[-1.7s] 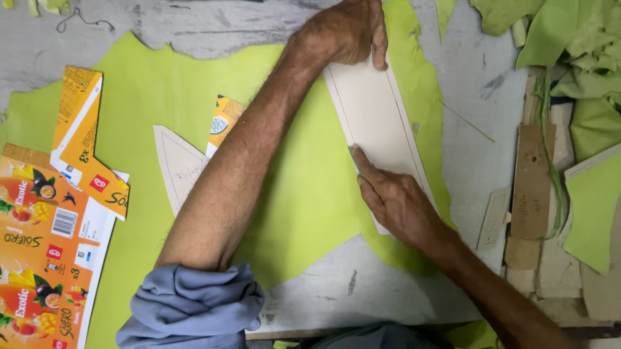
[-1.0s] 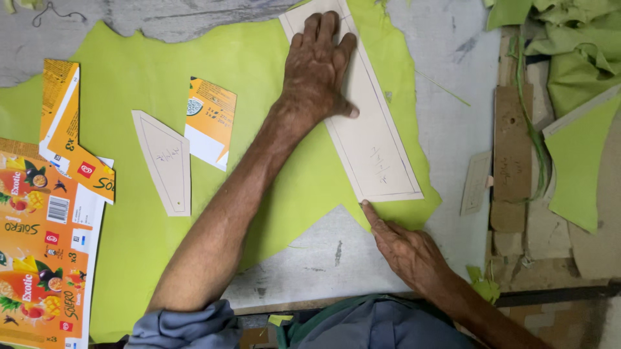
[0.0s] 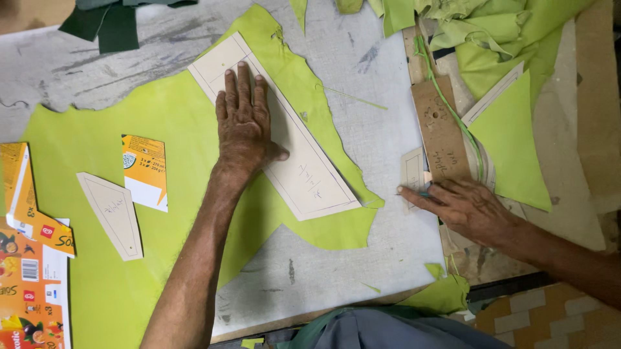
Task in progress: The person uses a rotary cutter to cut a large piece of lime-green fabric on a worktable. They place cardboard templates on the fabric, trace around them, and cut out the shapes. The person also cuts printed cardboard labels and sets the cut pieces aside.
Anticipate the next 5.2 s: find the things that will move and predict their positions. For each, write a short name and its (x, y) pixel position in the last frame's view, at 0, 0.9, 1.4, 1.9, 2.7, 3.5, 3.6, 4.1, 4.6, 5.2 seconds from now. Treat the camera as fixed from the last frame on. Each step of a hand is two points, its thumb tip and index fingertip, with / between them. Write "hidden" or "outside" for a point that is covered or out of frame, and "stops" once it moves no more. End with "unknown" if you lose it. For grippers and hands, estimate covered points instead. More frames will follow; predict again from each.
teal utility knife: (423, 194) (408, 201) (401, 181) (395, 171) (428, 219) (345, 204) (293, 165) outside outside (279, 79)
long tapered orange template with plain back: (279, 131) (317, 138) (305, 112) (262, 96) (157, 50) (157, 50) (157, 50) (139, 30) outside (453, 239)
small beige pointed template: (113, 213) (113, 213) (113, 213) (113, 213) (113, 213) (124, 220) (119, 210) (19, 213) (37, 227) (37, 227)
small orange and white template: (145, 171) (145, 171) (145, 171) (145, 171) (145, 171) (157, 166) (148, 156) outside (19, 170) (19, 170)
narrow L-shaped orange template: (27, 206) (27, 206) (27, 206) (27, 206) (27, 206) (27, 206) (27, 206) outside outside outside
left hand: (285, 159)/(257, 76) (253, 79)/(226, 28) (232, 53)/(211, 10) (144, 34)/outside (260, 147)/(228, 109) (185, 214)/(181, 191) (162, 209)/(160, 182) (95, 191)/(59, 158) (174, 169)/(121, 135) outside/(287, 330)
right hand: (445, 204)/(400, 189) (414, 215)/(408, 201) (397, 188)/(396, 176) (385, 178)/(382, 171) (433, 236)/(426, 221) (349, 218)/(346, 202) (303, 178)/(300, 165) (136, 54)/outside outside (396, 127)/(393, 103)

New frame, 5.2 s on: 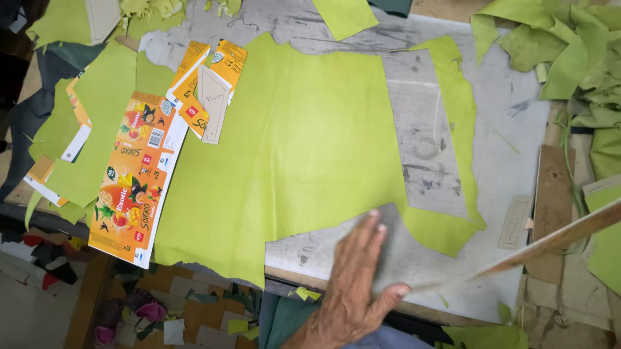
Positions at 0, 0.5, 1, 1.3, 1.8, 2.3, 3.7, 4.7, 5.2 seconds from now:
teal utility knife: (456, 65) (460, 140) (401, 204) (397, 208) (394, 205) (395, 205) (389, 198) (396, 195) hidden
long tapered orange template with plain back: (539, 247) (354, 181) (355, 145) (355, 140) (354, 142) (354, 144) (354, 135) (360, 130) hidden
left hand: (399, 288)/(385, 234) (347, 186)/(337, 154) (353, 145)/(343, 118) (353, 146)/(342, 117) (355, 146)/(343, 116) (357, 146)/(341, 117) (264, 226)/(227, 208) (331, 185)/(331, 170) (187, 175)/(183, 164)
right hand: (526, 131)/(531, 112) (429, 151)/(437, 125) (387, 211)/(392, 189) (382, 217)/(387, 192) (380, 210)/(385, 187) (380, 209)/(387, 188) (377, 206)/(382, 191) (385, 203)/(391, 184) unknown

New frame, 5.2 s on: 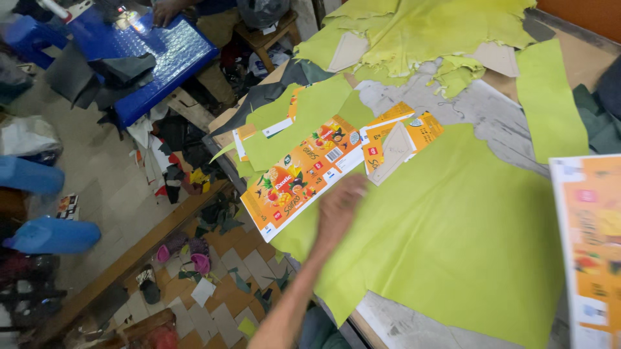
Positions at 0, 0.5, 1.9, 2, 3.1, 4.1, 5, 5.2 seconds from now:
teal utility knife: hidden hidden outside outside (530, 346) (527, 343) (404, 149) (409, 137)
long tapered orange template with plain back: hidden hidden outside outside (511, 274) (519, 270) (510, 254) (510, 254)
angular notched Solero template with green stripe: (278, 126) (284, 125) (351, 154) (359, 171) (380, 222) (450, 240) (438, 241) (438, 241)
left hand: (357, 197)/(360, 187) (244, 131)/(231, 128) (253, 195)/(247, 183) (253, 195)/(247, 183) (309, 231)/(302, 217) (384, 266)/(373, 243) (259, 221)/(253, 220) (256, 217)/(249, 213)

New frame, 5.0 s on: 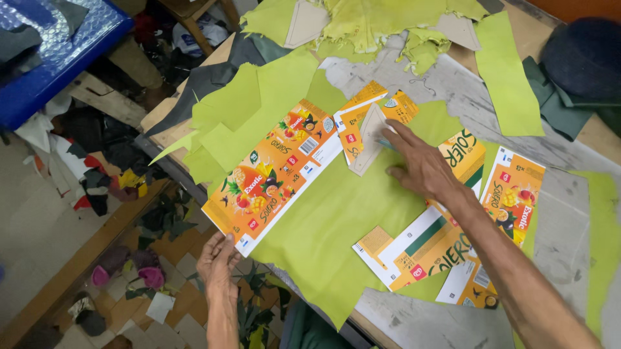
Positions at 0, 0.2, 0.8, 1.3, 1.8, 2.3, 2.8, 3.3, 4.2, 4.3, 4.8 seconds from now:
teal utility knife: (387, 142) (391, 128) (401, 84) (460, 192) (492, 219) (384, 155) (355, 116) (347, 117) outside outside (512, 320)
long tapered orange template with plain back: (500, 223) (500, 223) (500, 223) (500, 223) (500, 223) (500, 223) (500, 223) (500, 223) (500, 223) (500, 223) (483, 253)
small beige pointed template: (371, 138) (363, 142) (376, 79) stops
small orange and white template: (399, 109) (395, 110) (406, 94) stops
narrow L-shaped orange template: (350, 121) (345, 123) (349, 87) stops
large wide orange Exotic template: (274, 174) (264, 175) (84, 188) (343, 224) (382, 248) (314, 211) (278, 163) (252, 151) (259, 156) stops
angular notched Solero template with green stripe: (432, 223) (432, 223) (432, 223) (432, 223) (432, 223) (432, 223) (432, 223) (432, 223) (420, 221) (405, 216) (378, 189)
irregular lime-green offcut: (254, 111) (254, 111) (254, 111) (254, 111) (232, 124) (113, 155) (114, 171) (122, 108) (235, 110) stops
left hand: (232, 238)/(222, 235) (227, 235)/(218, 230) (111, 284)/(89, 282) (267, 276)/(261, 262) (237, 143)/(234, 141) (86, 145)/(62, 143) (71, 164)/(43, 156) (126, 137)/(121, 107) (445, 292)/(440, 253) (432, 284)/(423, 248) (435, 279)/(466, 269)
right hand: (392, 174)/(384, 131) (364, 156)/(344, 118) (389, 88)/(387, 81) (427, 202)/(431, 197) (463, 229)/(460, 210) (370, 168)/(370, 153) (328, 72)/(341, 99) (334, 92)/(320, 100) outside/(521, 346) outside/(519, 347) (497, 321)/(509, 299)

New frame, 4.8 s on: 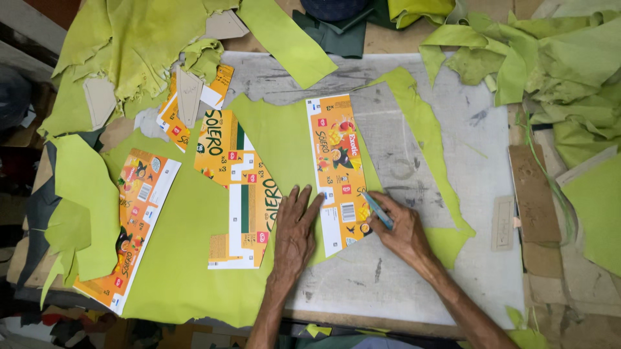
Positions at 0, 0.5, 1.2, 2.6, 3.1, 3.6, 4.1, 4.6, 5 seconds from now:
teal utility knife: (378, 210) (377, 238) (375, 232) (380, 224) (414, 147) (432, 158) stops
long tapered orange template with plain back: (339, 172) (334, 174) (330, 169) (334, 165) (332, 169) (331, 162) (331, 159) (330, 157) (332, 163)
large lime-green leather sheet: (218, 213) (218, 213) (218, 213) (218, 213) (218, 213) (208, 193) (207, 177) (207, 169) (213, 165)
left hand: (306, 221)/(318, 197) (308, 225)/(317, 197) (312, 226)/(319, 200) (309, 201)/(314, 184) (328, 125)/(314, 90) (325, 90)/(310, 76) (314, 63)/(315, 62) (330, 63)/(329, 62) (319, 65)/(319, 58)
right hand: (371, 219)/(372, 194) (371, 236)/(368, 204) (373, 233)/(367, 203) (367, 227)/(369, 199) (414, 149)/(420, 126) (319, 166)/(331, 134) stops

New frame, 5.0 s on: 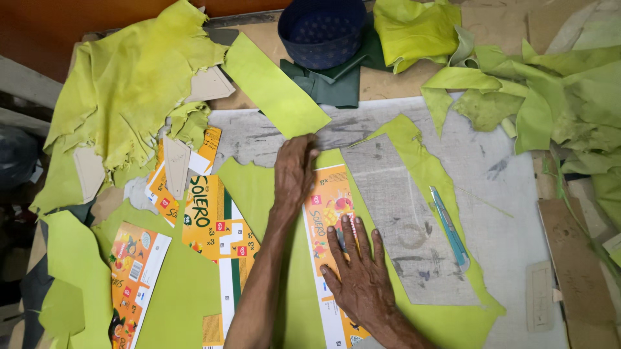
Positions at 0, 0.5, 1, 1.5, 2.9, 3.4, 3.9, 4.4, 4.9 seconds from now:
teal utility knife: (450, 230) (450, 230) (450, 230) (450, 230) (450, 230) (450, 230) (454, 223) (419, 209) (346, 177)
long tapered orange template with plain back: (337, 254) (334, 257) (335, 251) (338, 254) (337, 250) (336, 247) (336, 248) (327, 248) (317, 255)
large lime-green leather sheet: (206, 279) (195, 299) stops
left hand: (313, 150)/(313, 142) (305, 275)/(312, 246) (308, 268)/(307, 239) (318, 224)/(310, 198) (318, 221)/(308, 193) (319, 217)/(311, 190) (326, 230)/(315, 201) (323, 230)/(318, 201) (323, 244)/(314, 184)
right hand: (324, 267)/(334, 228) (371, 327)/(365, 283) (377, 336)/(369, 284) (377, 336)/(369, 286) (382, 331)/(371, 287) (380, 328)/(369, 282) (447, 243)/(461, 237) (410, 228)/(412, 222) (327, 181)/(328, 168)

